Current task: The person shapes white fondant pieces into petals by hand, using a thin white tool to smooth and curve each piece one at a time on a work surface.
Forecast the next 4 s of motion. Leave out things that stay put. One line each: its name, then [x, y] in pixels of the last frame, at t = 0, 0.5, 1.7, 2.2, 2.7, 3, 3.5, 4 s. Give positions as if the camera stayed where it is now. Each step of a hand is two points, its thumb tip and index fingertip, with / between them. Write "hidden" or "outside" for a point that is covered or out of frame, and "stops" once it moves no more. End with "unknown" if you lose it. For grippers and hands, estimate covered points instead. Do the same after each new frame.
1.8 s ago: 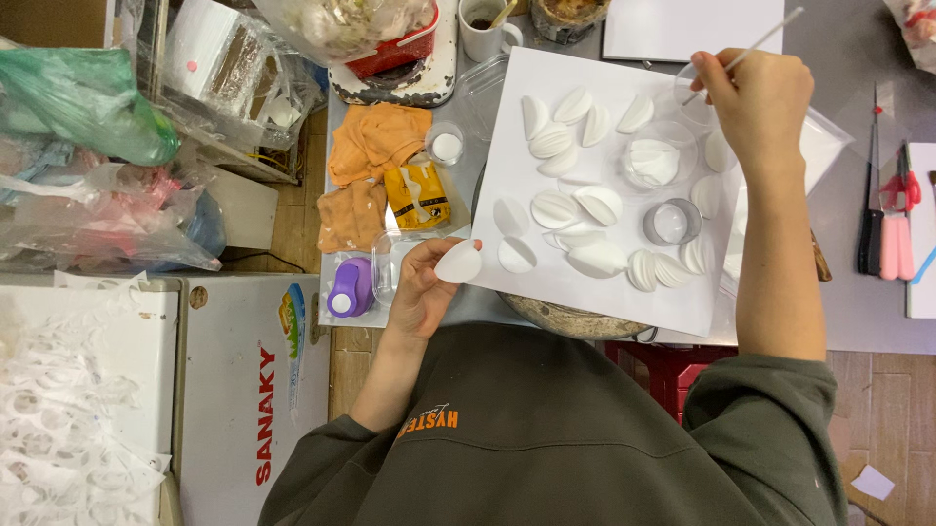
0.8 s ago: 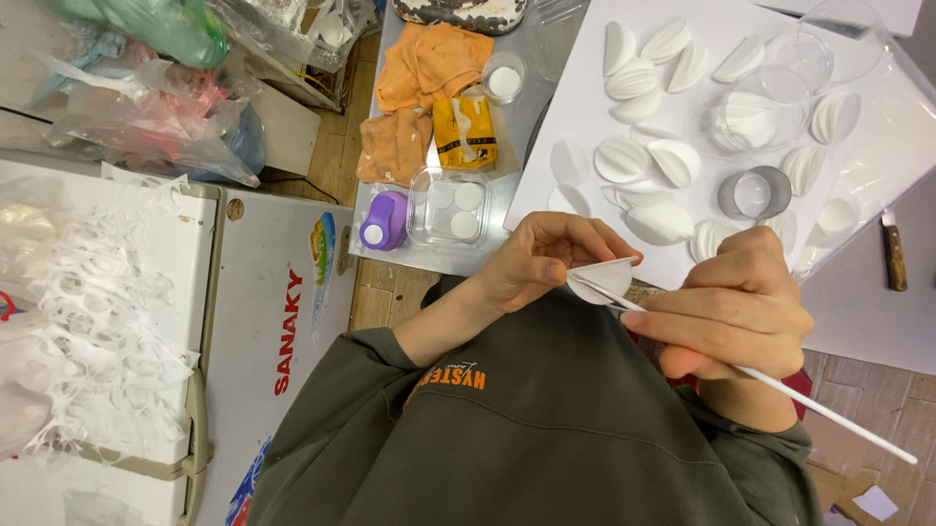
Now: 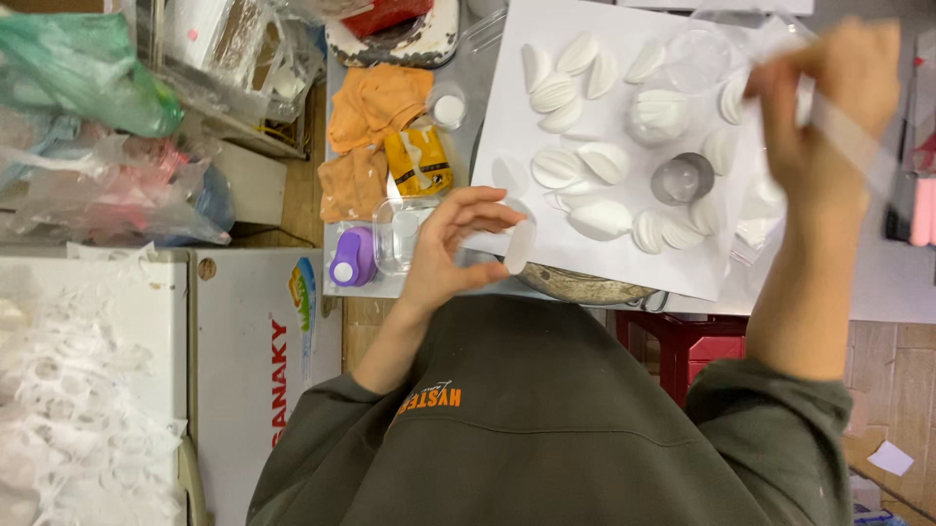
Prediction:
thin white brush: [841, 131] [785, 3] [717, 278] [652, 259] [650, 250] [625, 239] stops
white folded layered petal: [519, 245] [529, 254] [536, 258] [592, 255] [594, 244] [559, 227] [555, 214] [558, 212]
thin white petal piece: [513, 218] [513, 218] [513, 218] [513, 218] [513, 218] [540, 204] [547, 211] [551, 209]
left hand: [501, 267]/[503, 194] [518, 281]/[540, 202] [527, 281]/[548, 208] [539, 272]/[537, 207] [519, 201]/[521, 188] [532, 208]/[514, 211] [536, 218]/[524, 230] [551, 230]/[540, 231]
right hand: [764, 76]/[764, 78] [754, 17]/[768, 16] [632, 256]/[604, 264] [603, 256]/[611, 257] [609, 247]/[619, 245] [575, 230]/[591, 229] [567, 220]/[584, 222] [568, 220]/[587, 225]

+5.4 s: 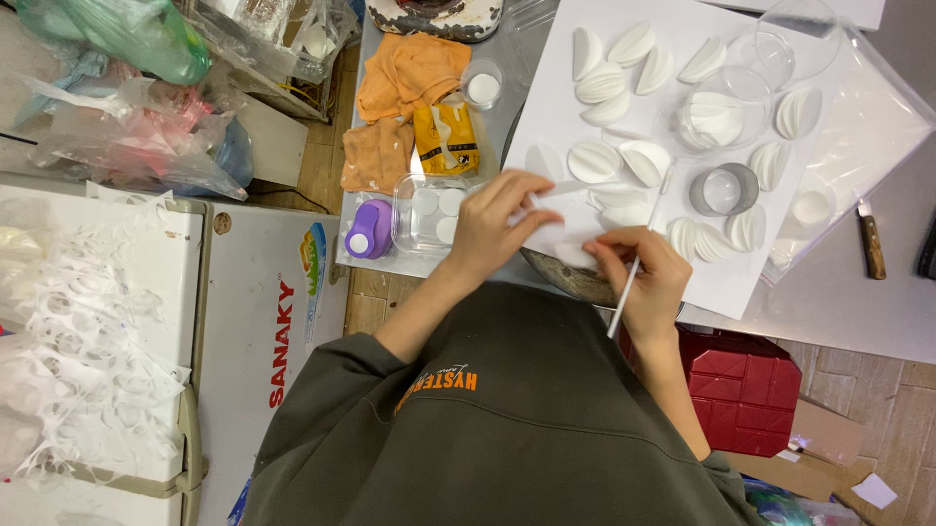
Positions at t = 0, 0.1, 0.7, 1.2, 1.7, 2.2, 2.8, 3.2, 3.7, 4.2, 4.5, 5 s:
thin white brush: [641, 248] [643, 240] [663, 250] [660, 256] [695, 250] [649, 244] [663, 245] [645, 239] [662, 268] [655, 243] [651, 238] [653, 246]
white folded layered petal: hidden hidden [593, 233] [598, 232] [632, 232] [590, 237] [603, 236] [611, 258] [598, 289] [601, 253] [593, 231] [588, 233]
thin white petal piece: [543, 162] [543, 162] [543, 162] [543, 162] [541, 169] [588, 219] [604, 229] [610, 254] [597, 286] [600, 250] [593, 227] [588, 229]
left hand: [559, 221]/[546, 193] [554, 202]/[543, 180] [568, 254]/[581, 198] [575, 220]/[584, 202] [539, 170]/[551, 149] [583, 225]/[599, 182] [578, 223]/[603, 199] [578, 232]/[593, 209] [589, 264]/[583, 276] [589, 266]/[603, 235] [577, 219]/[583, 212] [577, 211]/[580, 209]
right hand: [589, 245]/[599, 241] [589, 238]/[611, 228] [619, 231]/[624, 218] [615, 232]/[623, 222] [645, 229]/[660, 232] [604, 238]/[608, 230] [633, 231]/[623, 230] [665, 240]/[636, 249] [642, 295]/[623, 289] [649, 249]/[625, 251] [600, 246]/[611, 215] [612, 225]/[605, 225]

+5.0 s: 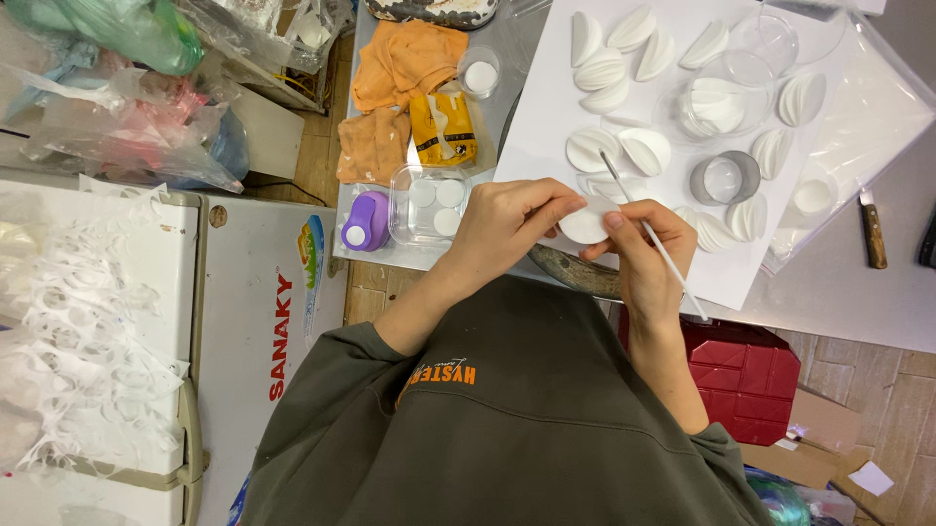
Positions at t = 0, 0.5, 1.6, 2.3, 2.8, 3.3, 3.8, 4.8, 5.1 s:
thin white brush: [654, 237] [655, 232] [673, 226] [668, 220] [672, 223] [670, 211] [652, 214] [650, 224] [651, 224]
white folded layered petal: [588, 224] [586, 222] [603, 228] [596, 210] [593, 189] [596, 191] [575, 182] [579, 217] [577, 213]
thin white petal piece: [588, 219] [589, 210] [602, 194] hidden hidden hidden hidden hidden [604, 186]
left hand: [577, 202]/[580, 199] [567, 208]/[571, 187] [582, 235]/[591, 214] [579, 213]/[590, 190] [583, 207]/[590, 164] [585, 199]/[592, 167] [574, 203]/[577, 160] [572, 223]/[581, 191] [572, 222]/[578, 186]
right hand: [612, 215]/[604, 215] [618, 218]/[609, 213] [620, 223]/[626, 217] [618, 216]/[621, 192] [604, 209]/[628, 185] [613, 198]/[629, 181] [591, 214]/[603, 198] [600, 219]/[604, 204] [589, 222]/[604, 207]

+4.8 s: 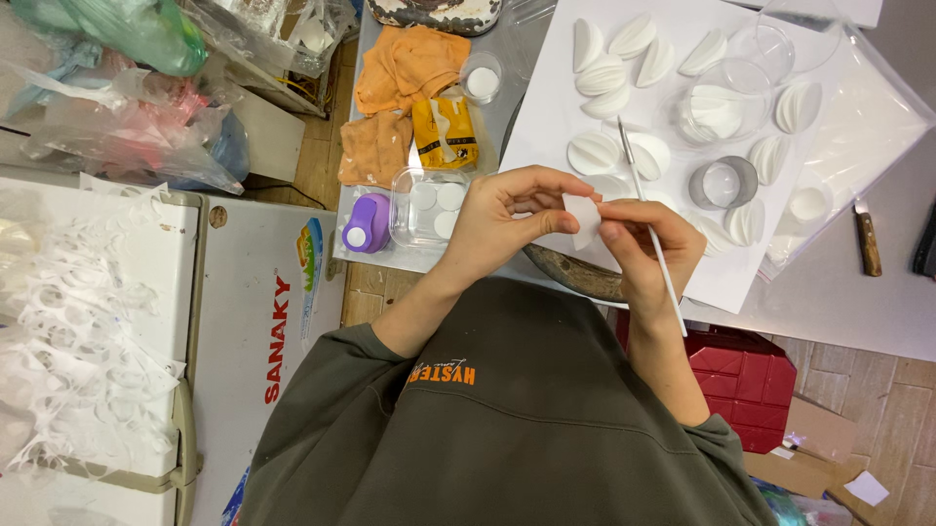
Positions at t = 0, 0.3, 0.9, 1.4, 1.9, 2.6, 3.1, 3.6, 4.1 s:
thin white brush: [652, 228] [653, 228] [651, 225] [654, 219] [673, 227] [721, 221] [697, 222] [739, 254] [737, 275]
white folded layered petal: [582, 219] [580, 216] [577, 221] [582, 220] [600, 221] [642, 208] [606, 273] hidden hidden
left hand: [575, 225]/[584, 194] [575, 224]/[581, 189] [569, 201]/[553, 164] [571, 196]/[550, 146] [591, 229]/[579, 175] [608, 266]/[615, 218] [622, 252]/[629, 213] [567, 307]/[577, 297] [519, 289]/[539, 257]
right hand: [603, 222]/[606, 207] [592, 225]/[606, 211] [590, 225]/[611, 219] [593, 226]/[621, 207] [606, 216]/[631, 226] [675, 200]/[701, 211] [649, 209]/[656, 195] [700, 229]/[707, 230] [688, 247]/[698, 249]

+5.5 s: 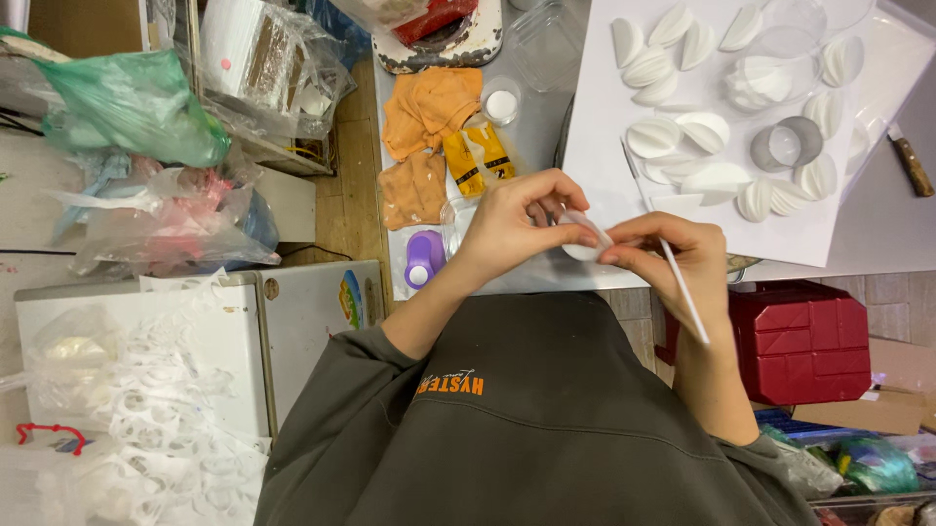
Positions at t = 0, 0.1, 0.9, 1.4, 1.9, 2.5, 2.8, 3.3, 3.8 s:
thin white brush: [664, 241] [661, 240] [668, 222] [646, 208] [691, 193] [732, 199] [690, 216] outside [856, 198]
white folded layered petal: [585, 237] [583, 216] [582, 221] [609, 249] [622, 219] [616, 213] [613, 225] [529, 226] [576, 215]
left hand: [588, 240]/[579, 208] [595, 223]/[587, 203] [565, 205]/[582, 186] [567, 233]/[585, 218] [610, 251]/[609, 219] [607, 245]/[603, 202] [595, 243]/[602, 214] [498, 232]/[528, 216] [536, 213]/[579, 192]
right hand: [604, 254]/[609, 236] [600, 240]/[603, 221] [609, 221]/[608, 208] [648, 213]/[628, 223] [639, 212]/[648, 184] [656, 239]/[679, 204] [623, 248]/[641, 217] outside [799, 204]/[754, 194]

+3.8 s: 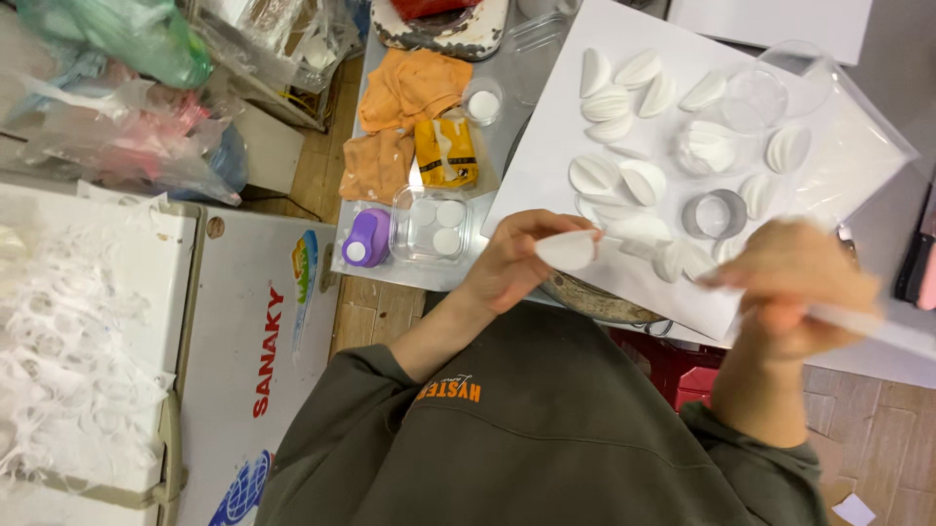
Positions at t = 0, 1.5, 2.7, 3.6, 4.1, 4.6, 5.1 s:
thin white brush: [834, 314] [921, 73] [693, 283] [732, 280] stops
white folded layered petal: [566, 250] [575, 251] [633, 283] [678, 263] [686, 256] [677, 256] [679, 250]
thin white petal piece: [677, 277] [677, 277] hidden [611, 222] [609, 232] [598, 231] [594, 232]
left hand: [528, 238]/[575, 226] [559, 275]/[582, 179] [610, 302]/[642, 238] [589, 226]/[592, 221] [597, 251]/[594, 236] [603, 197]/[596, 188] [621, 232]/[605, 213]
right hand: [781, 305]/[741, 280] [880, 68]/[856, 83] [686, 274]/[660, 247] [695, 259]/[708, 260] [703, 257]/[719, 261] [693, 256]/[711, 260] [692, 253]/[712, 258]

